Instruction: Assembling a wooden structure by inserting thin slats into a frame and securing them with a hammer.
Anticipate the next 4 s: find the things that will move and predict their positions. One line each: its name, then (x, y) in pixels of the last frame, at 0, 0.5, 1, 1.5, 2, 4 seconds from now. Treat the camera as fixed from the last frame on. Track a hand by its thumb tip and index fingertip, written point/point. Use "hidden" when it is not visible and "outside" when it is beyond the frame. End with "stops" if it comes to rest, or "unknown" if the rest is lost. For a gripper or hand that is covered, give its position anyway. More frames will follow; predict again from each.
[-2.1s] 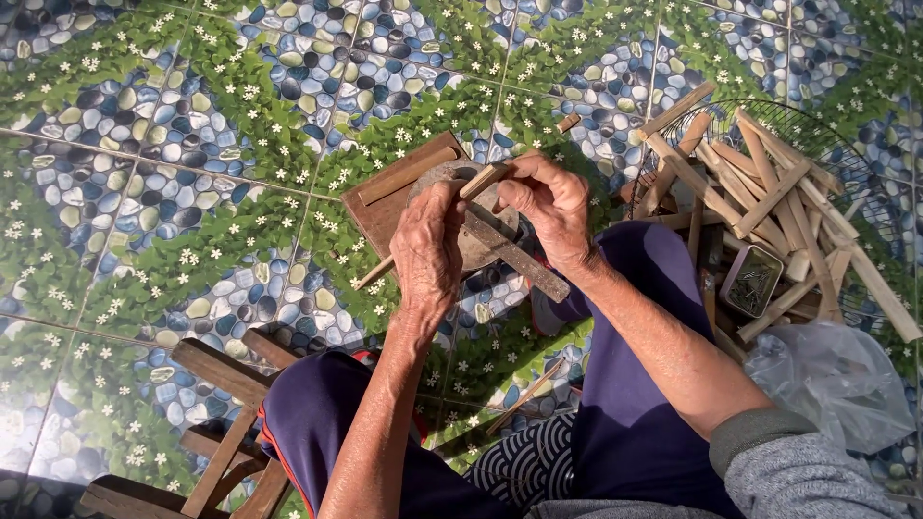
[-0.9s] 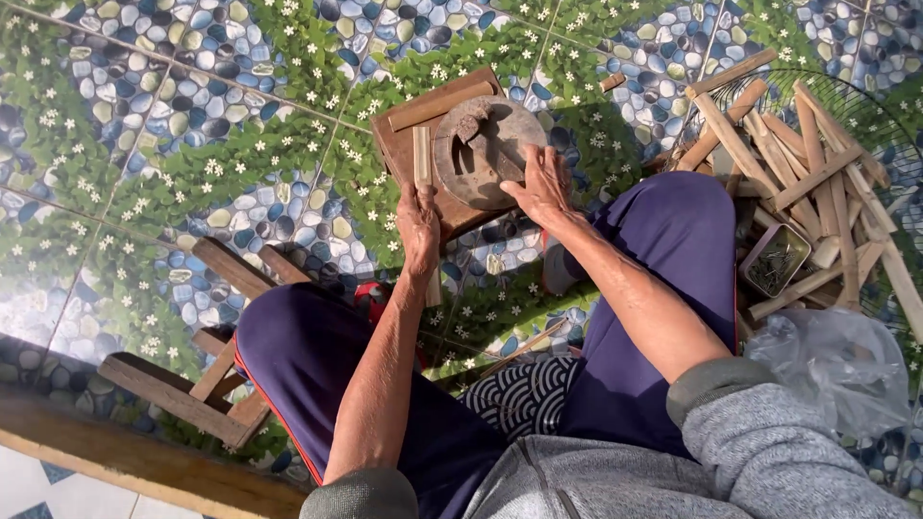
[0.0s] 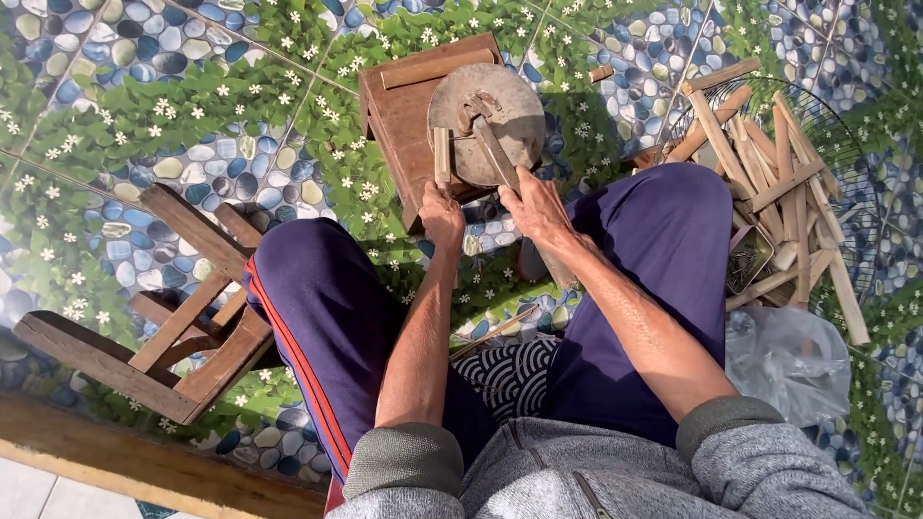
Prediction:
thin light wooden slat: (446, 202) (444, 199) (446, 201) (437, 201) (478, 163) (467, 159)
rusty claw hammer with wooden handle: (511, 176) (506, 179) (507, 171) (519, 145) (517, 163) (517, 163)
left hand: (441, 181)/(438, 184) (443, 178)/(441, 184) (444, 179)/(446, 186) (431, 172)/(449, 189) (501, 159)/(494, 160) (496, 148)/(483, 148)
right hand: (504, 183)/(513, 179) (493, 198)/(504, 177) (499, 185)/(513, 162) (510, 165)/(523, 140) (563, 105)/(577, 46) (534, 119)/(531, 93)

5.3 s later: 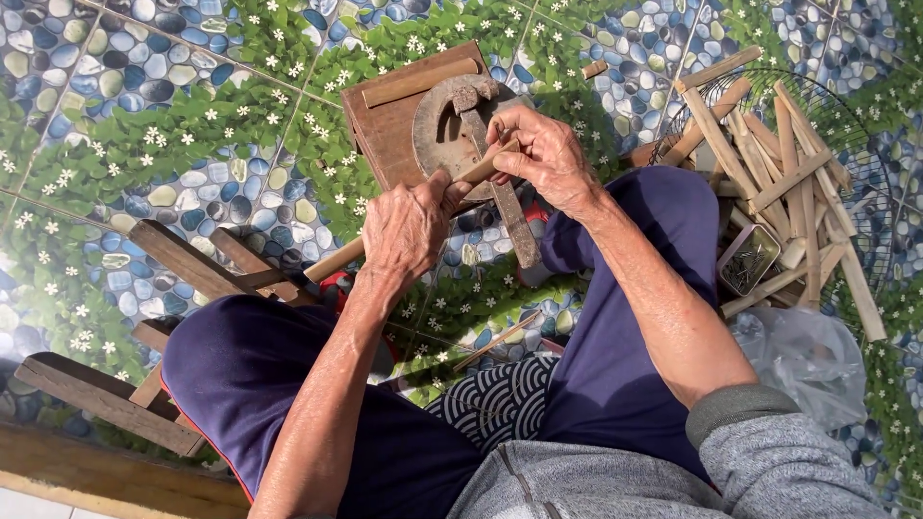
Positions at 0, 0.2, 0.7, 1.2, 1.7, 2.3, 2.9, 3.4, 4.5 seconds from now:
thin light wooden slat: (414, 211) (414, 210) (414, 210) (413, 211) (423, 182) (433, 185) (436, 196) (443, 201) (404, 199)
left hand: (463, 183)/(440, 200) (464, 183)/(442, 200) (463, 185)/(441, 202) (462, 183)/(440, 201) (455, 172)/(436, 171) (455, 174)/(440, 177) (461, 177)/(458, 177) (472, 178)/(470, 171) (449, 180)/(431, 187)
right hand: (491, 154)/(487, 136) (490, 154)/(487, 137) (490, 156)/(487, 140) (488, 153)/(486, 139) (494, 128)/(492, 79) (486, 126)/(472, 108) (487, 123)/(473, 94) (485, 124)/(472, 99) (482, 134)/(471, 124)

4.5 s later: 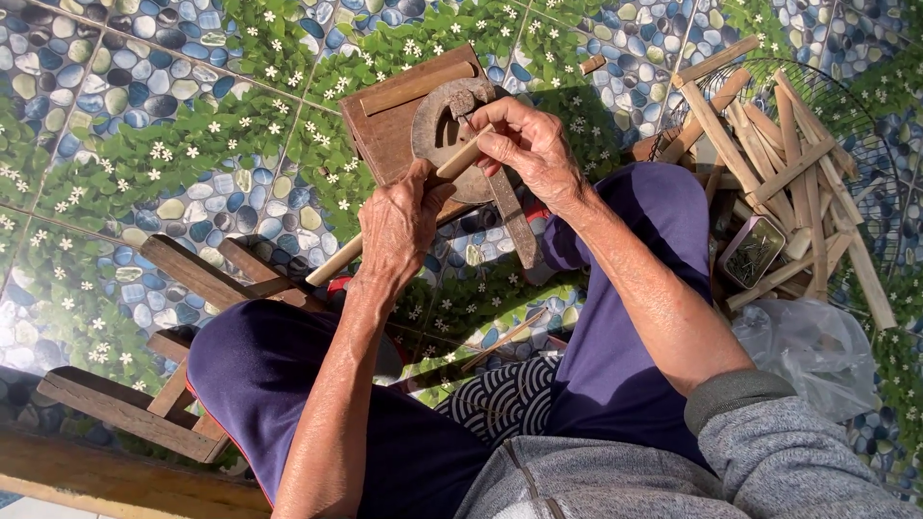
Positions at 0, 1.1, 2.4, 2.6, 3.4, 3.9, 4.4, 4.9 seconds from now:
thin light wooden slat: (404, 206) (410, 215) (401, 230) (400, 229) (389, 224) stops
rusty claw hammer with wooden handle: (498, 183) (505, 181) (520, 206) (520, 200) (495, 212) (499, 221) (497, 215) (496, 212)
left hand: (448, 185)/(430, 193) (428, 185)/(429, 147) (437, 193)/(445, 167) (438, 192)/(445, 165) (442, 196)/(422, 203) stops
right hand: (477, 140)/(467, 130) (486, 162)/(490, 138) (496, 193)/(500, 171) (496, 186)/(496, 160) (475, 206)/(485, 185) stops

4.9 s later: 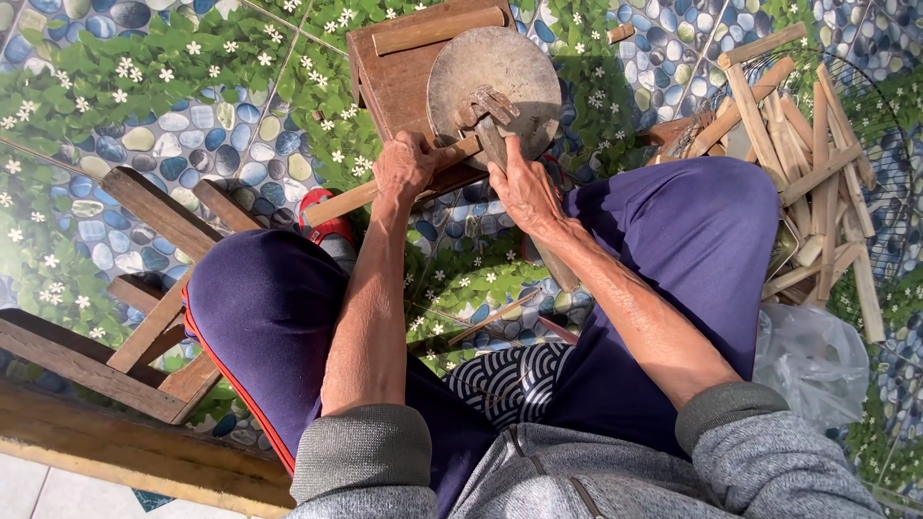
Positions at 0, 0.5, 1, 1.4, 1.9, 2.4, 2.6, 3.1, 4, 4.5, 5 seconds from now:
thin light wooden slat: (392, 180) (396, 182) (397, 177) (400, 185) (406, 178) (409, 183) stops
rusty claw hammer with wooden handle: (519, 182) (522, 185) (546, 175) (540, 178) (538, 177) (539, 175) (539, 180) (532, 179) (533, 168) stops
left hand: (460, 156)/(437, 163) (448, 159)/(441, 152) (437, 154)/(437, 154) (439, 160)/(437, 159) (439, 152)/(453, 123) (444, 159)/(463, 119) (440, 159)/(458, 116) (443, 161)/(464, 114) stops
right hand: (489, 173)/(501, 153) (495, 159)/(506, 144) (515, 154)/(522, 139) (504, 158)/(515, 135) (500, 161)/(512, 134) (505, 157)/(516, 136) (508, 165)/(519, 144) (495, 161)/(504, 124) (498, 149)/(515, 112) (496, 149)/(508, 117) (503, 142)/(519, 119)

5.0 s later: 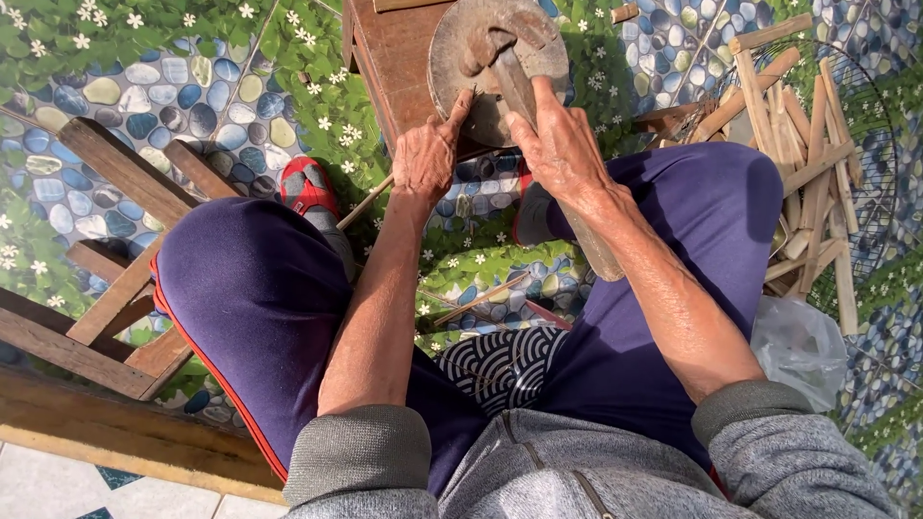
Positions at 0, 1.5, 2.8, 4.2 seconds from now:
rusty claw hammer with wooden handle: (545, 144) (550, 152) (563, 138) (556, 123)
left hand: (438, 136)/(471, 86) (441, 137)/(474, 92) (441, 122)/(446, 123) (440, 133)/(446, 130)
right hand: (511, 115)/(528, 91) (511, 130)/(531, 85) (532, 104)/(546, 85) (523, 91)/(537, 65)

